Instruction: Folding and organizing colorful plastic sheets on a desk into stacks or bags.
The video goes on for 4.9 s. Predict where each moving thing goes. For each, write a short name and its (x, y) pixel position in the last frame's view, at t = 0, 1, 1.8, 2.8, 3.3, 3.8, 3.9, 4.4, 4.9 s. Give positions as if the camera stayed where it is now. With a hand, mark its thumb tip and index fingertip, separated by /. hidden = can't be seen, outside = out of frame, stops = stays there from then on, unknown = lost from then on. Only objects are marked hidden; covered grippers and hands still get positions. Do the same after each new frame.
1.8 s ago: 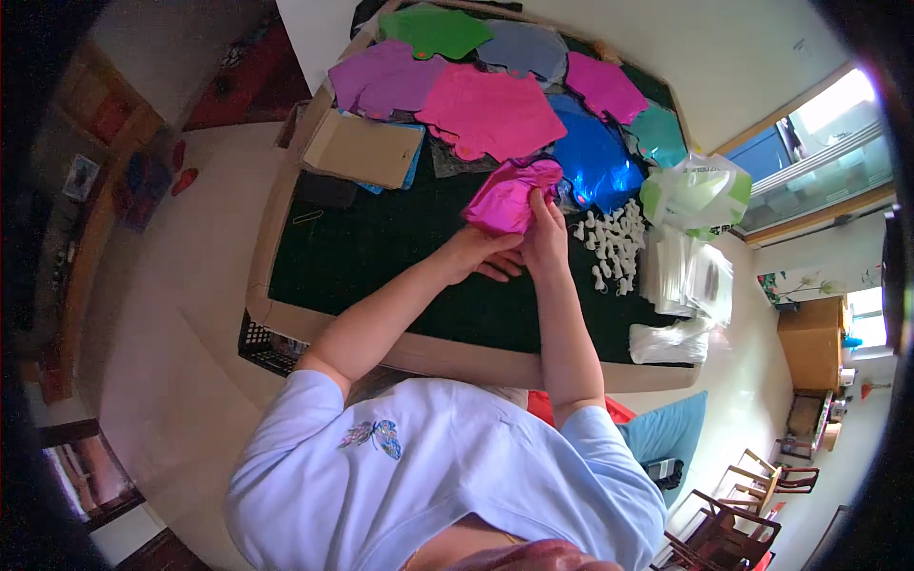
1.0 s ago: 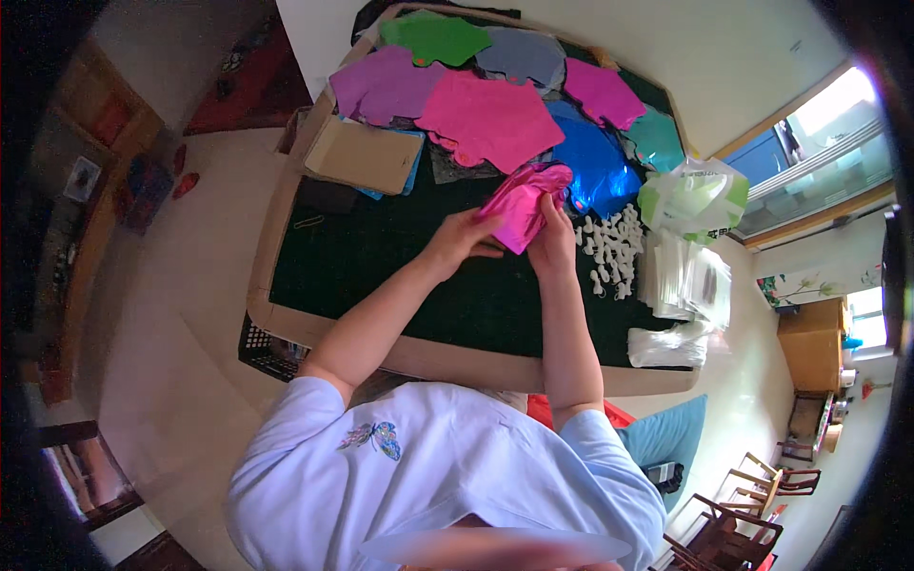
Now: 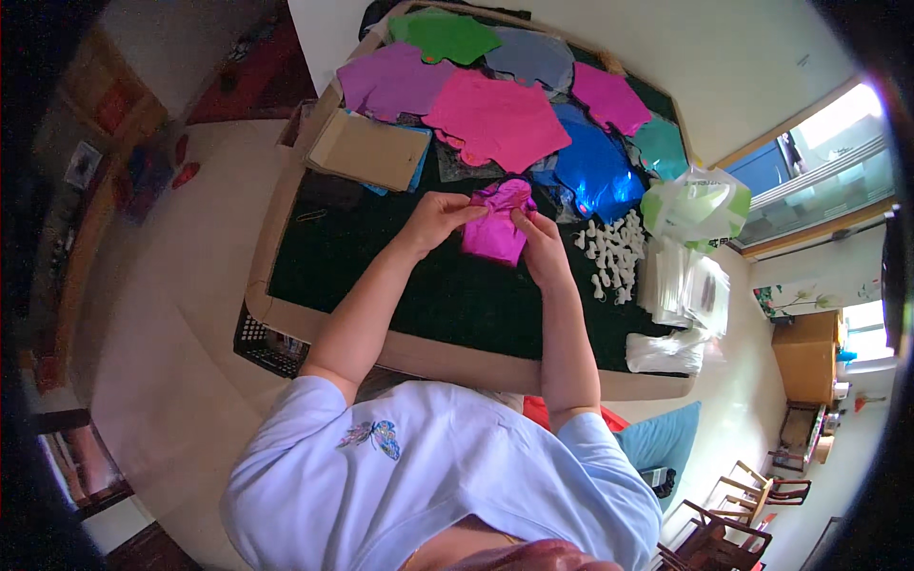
magenta foil balloon sheet bundle: (497, 224) (511, 217) (517, 212) (488, 218) (481, 232) (497, 234) (498, 234) (491, 229) (492, 226)
left hand: (483, 211)/(486, 215) (479, 220)/(488, 247) (480, 220)/(490, 225) (471, 203)/(478, 207) (462, 213)/(473, 211) (467, 211)/(475, 213) (470, 211)/(477, 216) (497, 216)/(501, 209) unknown
right hand: (517, 211)/(506, 214) (537, 207)/(530, 197) (541, 203)/(533, 197) (509, 214)/(502, 212) (502, 217)/(494, 218) (521, 214)/(517, 211) (522, 212)/(520, 213) (525, 218)/(514, 213) (525, 197)/(514, 201)

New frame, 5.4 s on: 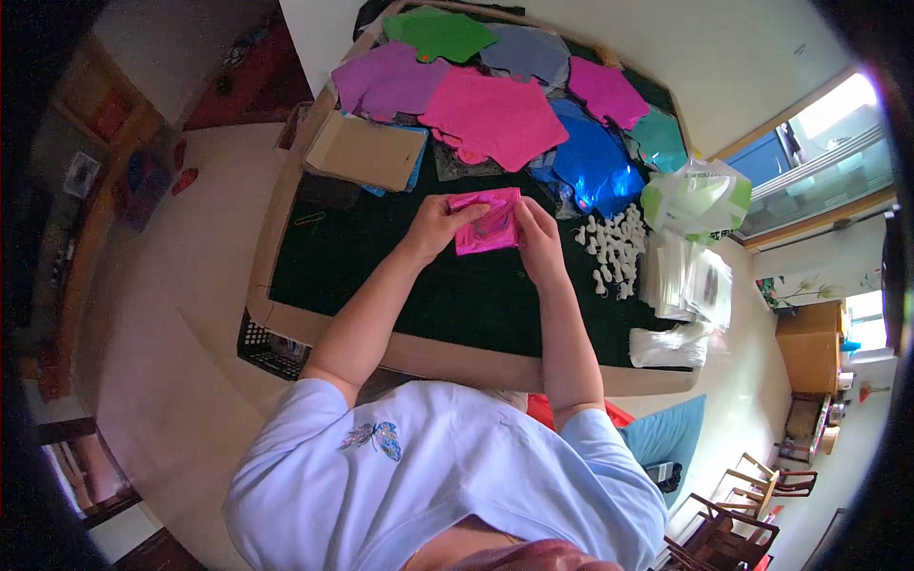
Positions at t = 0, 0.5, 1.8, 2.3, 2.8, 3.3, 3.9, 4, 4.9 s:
magenta foil balloon sheet bundle: (487, 223) (492, 227) (467, 197) (463, 198) (465, 202) (466, 196) (492, 225) (497, 223) (498, 219)
left hand: (485, 209)/(488, 204) (490, 210)/(497, 208) (455, 177)/(460, 174) (456, 179)/(464, 175) (462, 180)/(470, 178) (461, 180)/(464, 180) (493, 210)/(488, 213) (492, 206)/(491, 214) (480, 194)/(488, 199)
right hand: (517, 202)/(504, 200) (532, 199)/(519, 190) (501, 224)/(505, 209) (495, 223)/(502, 204) (492, 231)/(496, 220) (507, 213)/(505, 203) (509, 203)/(505, 208) (517, 201)/(511, 206) (518, 202)/(517, 206)

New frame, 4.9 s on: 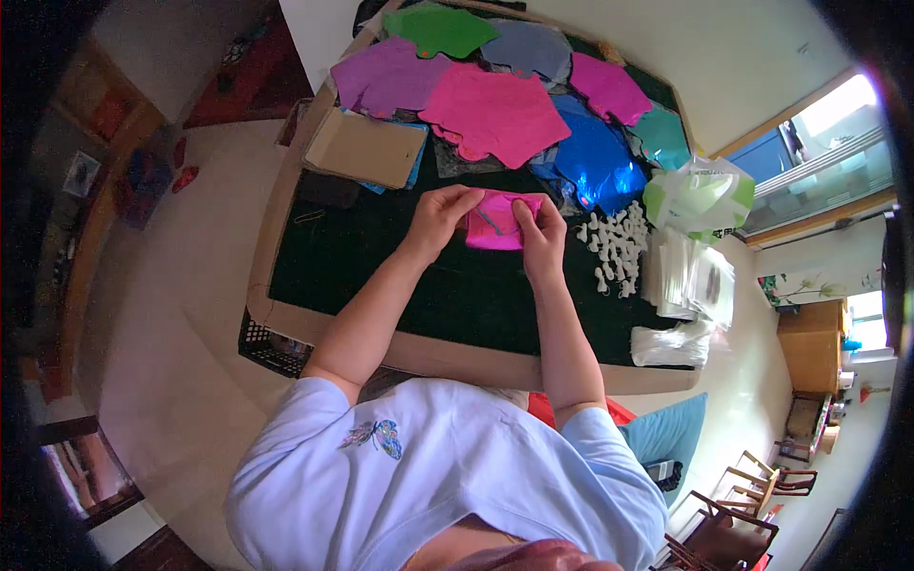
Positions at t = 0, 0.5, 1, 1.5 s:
magenta foil balloon sheet bundle: (498, 221) (477, 227) (503, 256) (501, 261)
left hand: (480, 195)/(488, 200) (455, 201)/(459, 200) (393, 229)/(387, 188) (393, 220)/(386, 189)
right hand: (519, 203)/(517, 208) (501, 212)/(497, 209) (521, 245)/(519, 238) (518, 249)/(516, 240)

